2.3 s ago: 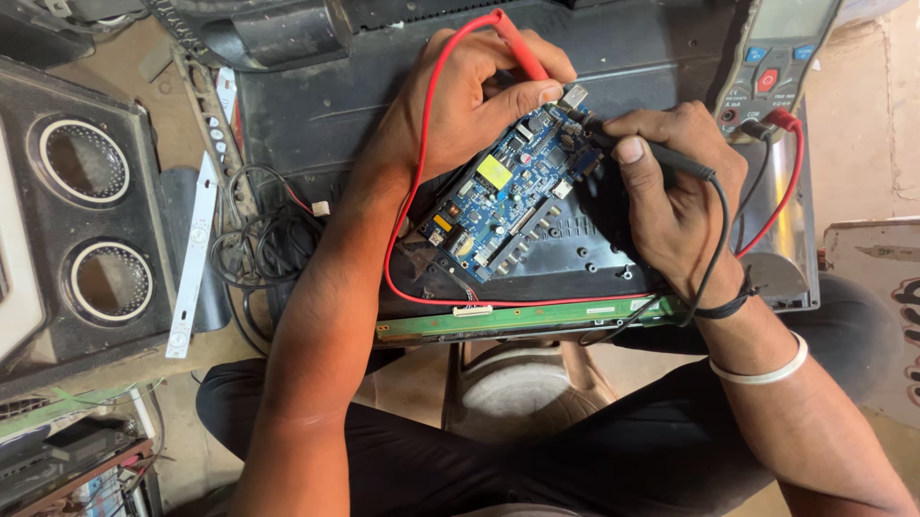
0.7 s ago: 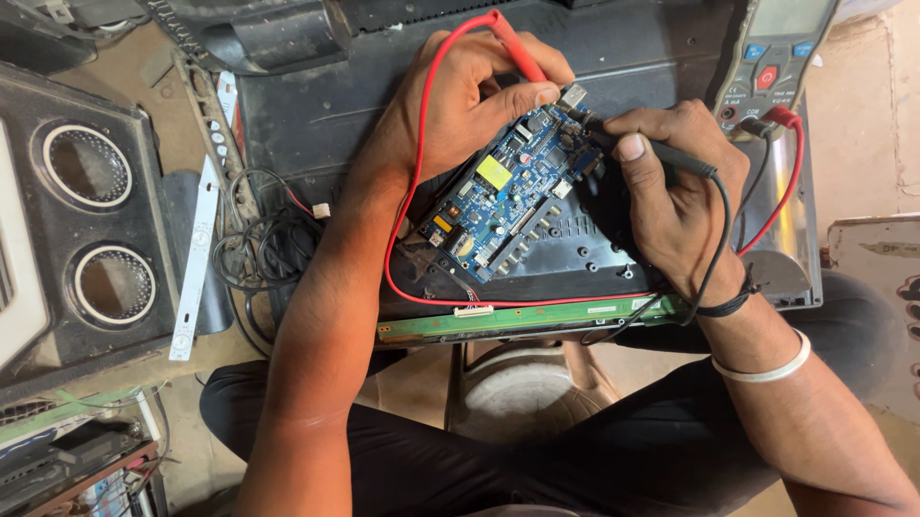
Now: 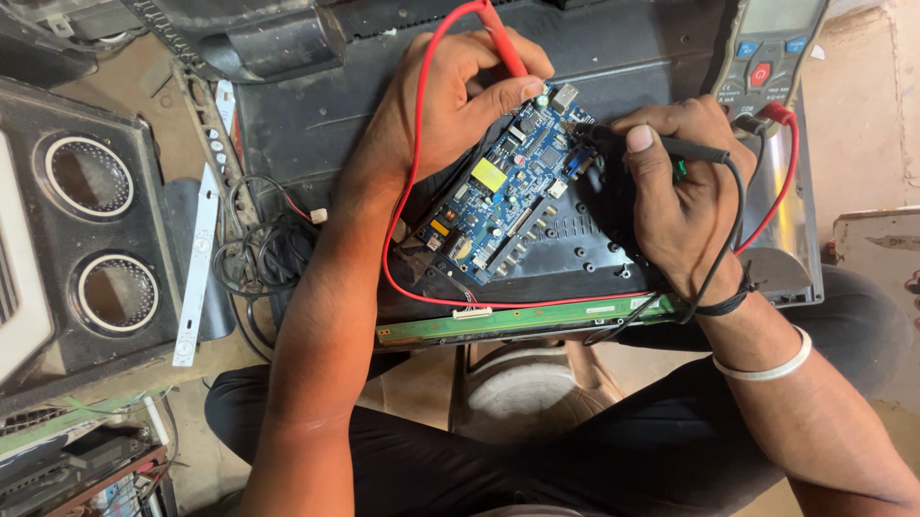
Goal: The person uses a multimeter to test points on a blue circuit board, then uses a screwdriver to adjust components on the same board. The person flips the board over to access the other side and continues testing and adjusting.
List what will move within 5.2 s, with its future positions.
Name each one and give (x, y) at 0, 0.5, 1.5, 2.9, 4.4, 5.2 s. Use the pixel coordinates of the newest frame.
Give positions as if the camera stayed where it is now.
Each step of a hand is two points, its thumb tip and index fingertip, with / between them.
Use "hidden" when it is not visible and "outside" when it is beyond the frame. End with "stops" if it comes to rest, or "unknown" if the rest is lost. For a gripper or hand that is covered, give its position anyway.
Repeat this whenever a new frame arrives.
black multimeter probe: (668, 145) (667, 144) (686, 146) (684, 136) (684, 133) (685, 122)
right hand: (632, 122)/(624, 134) (631, 123)/(624, 135) (663, 121)/(646, 150) (657, 114)/(642, 136) (658, 111)/(650, 129) (666, 101)/(660, 125)

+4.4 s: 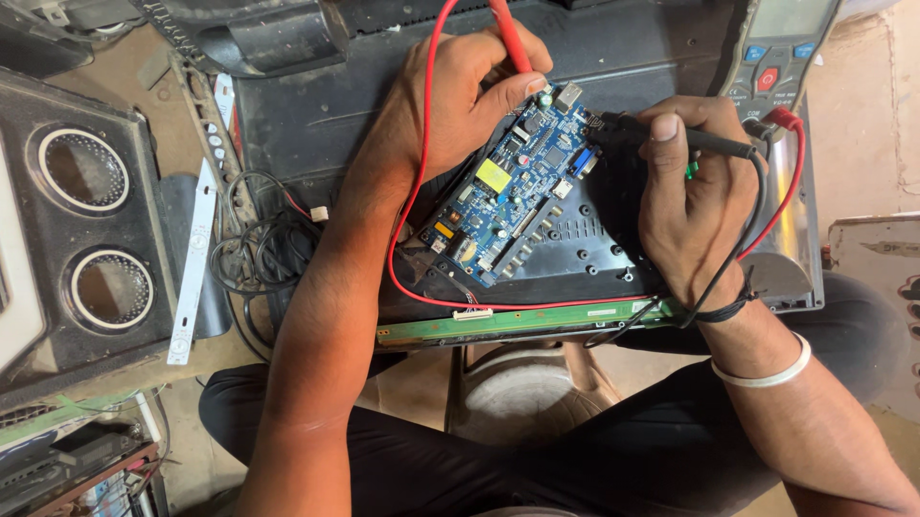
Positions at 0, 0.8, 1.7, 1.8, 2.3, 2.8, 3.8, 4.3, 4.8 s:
black multimeter probe: (690, 138) (691, 126) (699, 92) (698, 92) (683, 97) (682, 95) (677, 97) (662, 108) (678, 118)
left hand: (537, 82)/(536, 59) (540, 85)/(539, 61) (539, 80)/(533, 66) (540, 78)/(537, 62) (542, 76)/(536, 62) (542, 76)/(539, 62) (542, 76)/(539, 62) (542, 85)/(543, 68) (571, 84)/(571, 72)
right hand: (665, 116)/(655, 132) (673, 105)/(666, 129) (636, 103)/(634, 116) (635, 110)/(634, 119) (620, 113)/(621, 116) (622, 111)/(622, 115) (613, 112)/(617, 118) (609, 122)/(612, 119) (645, 133)/(649, 119)

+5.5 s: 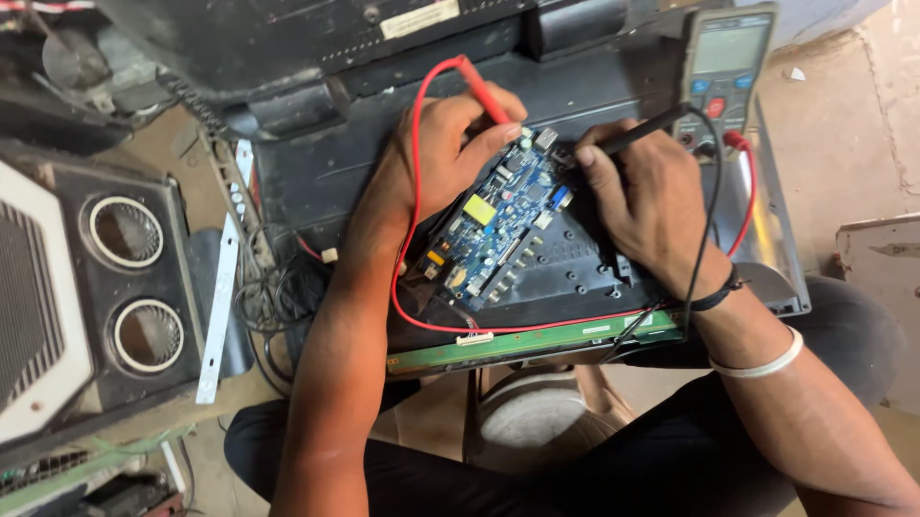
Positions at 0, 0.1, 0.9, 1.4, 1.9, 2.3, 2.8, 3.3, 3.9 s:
red multimeter probe: (487, 98) (488, 97) (497, 101) (506, 111) (509, 113) (508, 113) (501, 105) stops
black multimeter probe: (634, 134) (631, 136) (620, 153) (622, 149) (620, 150) (619, 150) (613, 156) (612, 179) (612, 179)
left hand: (514, 133)/(512, 117) (516, 131)/(513, 115) (524, 136)/(523, 130) (531, 150)/(530, 131) (532, 155)/(532, 140) (530, 157)/(533, 141) (521, 137)/(524, 123) (525, 142)/(525, 126) (526, 144)/(526, 128)
right hand: (584, 149)/(588, 149) (580, 152)/(587, 148) (558, 167)/(567, 170) (559, 162)/(568, 163) (561, 167)/(568, 164) (563, 167)/(567, 165) (562, 164)/(560, 159) (558, 174)/(559, 163) (555, 176)/(556, 163)

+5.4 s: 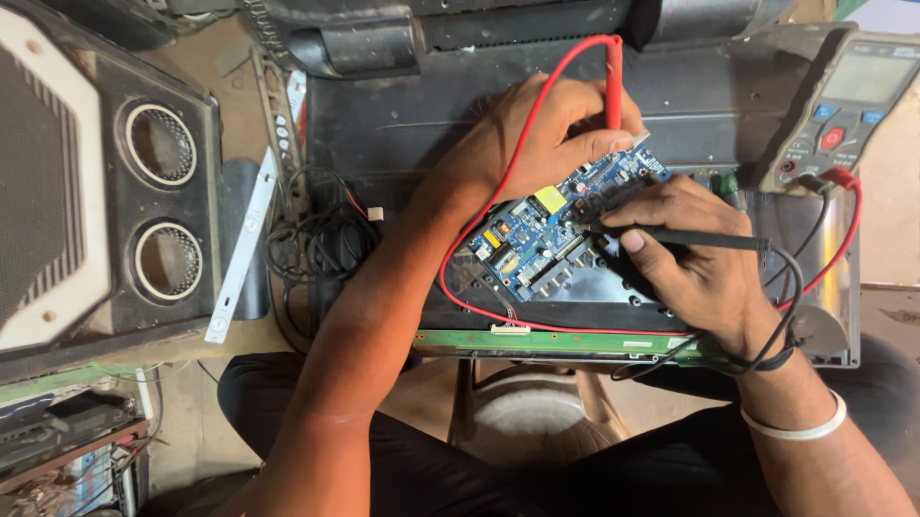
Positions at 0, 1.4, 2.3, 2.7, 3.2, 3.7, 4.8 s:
blue circuit board: (562, 214) (569, 216) (552, 229) (548, 228) (542, 234) (557, 232) (550, 230)
red multimeter probe: (614, 92) (604, 62) (597, 128) (592, 133) (594, 140) (602, 146) (585, 150)
black multimeter probe: (686, 237) (743, 212) (693, 228) (687, 234) (677, 235) (690, 230) (579, 340)
left hand: (626, 144)/(629, 126) (629, 83)/(627, 87) (588, 136)/(605, 91) (583, 145)/(601, 95) (593, 157)/(599, 111) (584, 165)/(617, 117) (559, 138)/(600, 121)
right hand: (621, 235)/(616, 219) (707, 192)/(696, 179) (643, 203)/(654, 174) (636, 201)/(647, 179) (629, 204)/(640, 189) (646, 200)/(654, 169) (542, 336)/(554, 310)

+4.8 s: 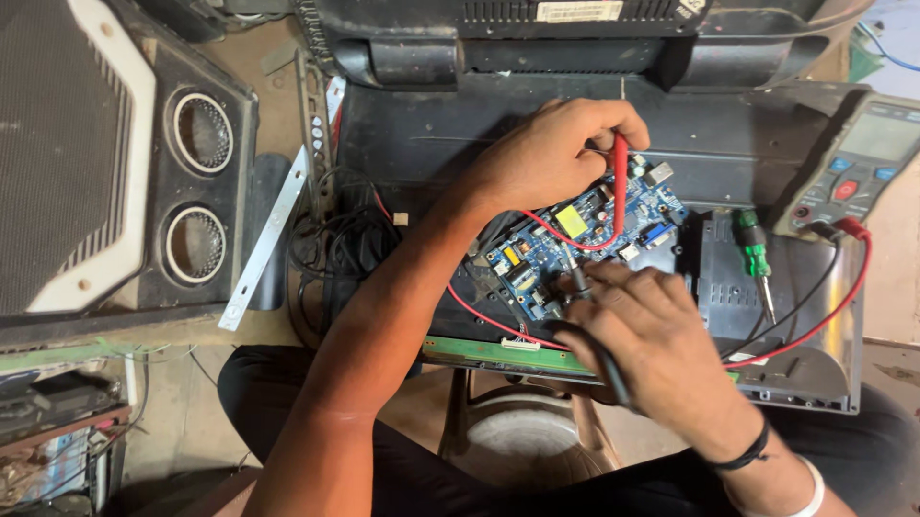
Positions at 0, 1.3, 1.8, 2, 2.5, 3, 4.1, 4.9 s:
blue circuit board: (585, 238) (689, 185) (647, 182) (648, 176) (658, 185) (680, 190) (620, 231) (620, 239)
red multimeter probe: (621, 168) (590, 78) (578, 48) (571, 36) (571, 34) (606, 73) (608, 61) (623, 89)
black multimeter probe: (602, 346) (871, 287) (784, 272) (772, 272) (809, 293) (862, 288) (754, 295) (735, 319)
left hand: (597, 155)/(638, 143) (589, 94)/(611, 81) (572, 72)/(589, 65) (571, 67)/(587, 57) (569, 63)/(587, 52) (592, 70)/(609, 53) (618, 43)/(635, 77) (642, 84)/(648, 112)
right hand: (565, 339)/(581, 315) (821, 252)/(853, 224) (743, 239)/(760, 225) (735, 236)/(754, 232) (756, 259)/(791, 247) (816, 258)/(849, 241) (735, 269)/(738, 257) (694, 294)/(689, 255)

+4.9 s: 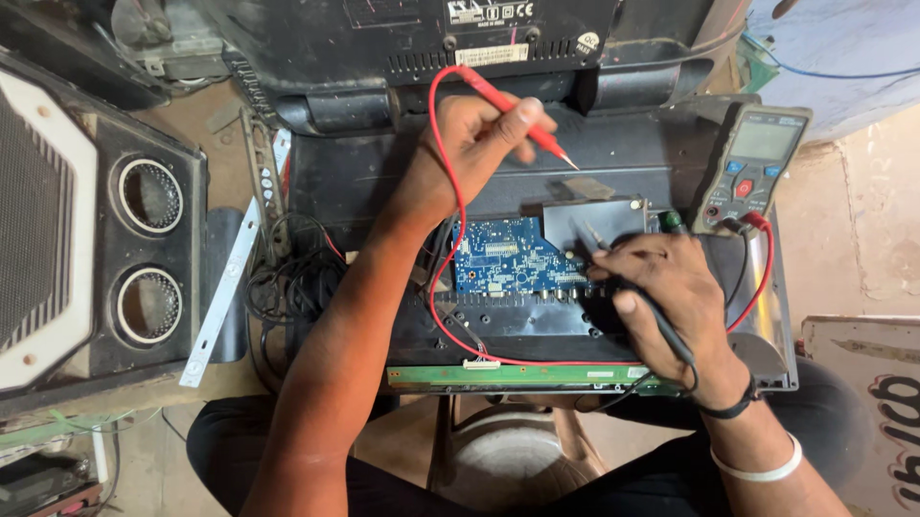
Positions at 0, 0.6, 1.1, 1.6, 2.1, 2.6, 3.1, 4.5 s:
blue circuit board: (551, 250) (550, 255) (550, 255) (550, 255) (546, 254) (552, 256) (526, 266) (531, 265)
red multimeter probe: (519, 118) (544, 158) (536, 153) (542, 146) (521, 122) (573, 161) (584, 185) (581, 188)
black multimeter probe: (650, 309) (602, 288) (593, 291) (796, 275) (687, 266) (688, 257) (661, 263) (662, 267)
left hand: (531, 113)/(547, 134) (558, 162)/(581, 180) (548, 155)/(577, 173) (555, 143)/(573, 153) (537, 120)/(561, 118) (577, 191)/(600, 136) (583, 234)/(607, 176) (577, 212)/(598, 173)
right hand: (612, 291)/(602, 256) (575, 266)/(574, 237) (574, 267)/(575, 247) (845, 252)/(727, 200) (625, 251)/(659, 199) (627, 245)/(666, 189) (618, 242)/(645, 194) (609, 247)/(637, 205)

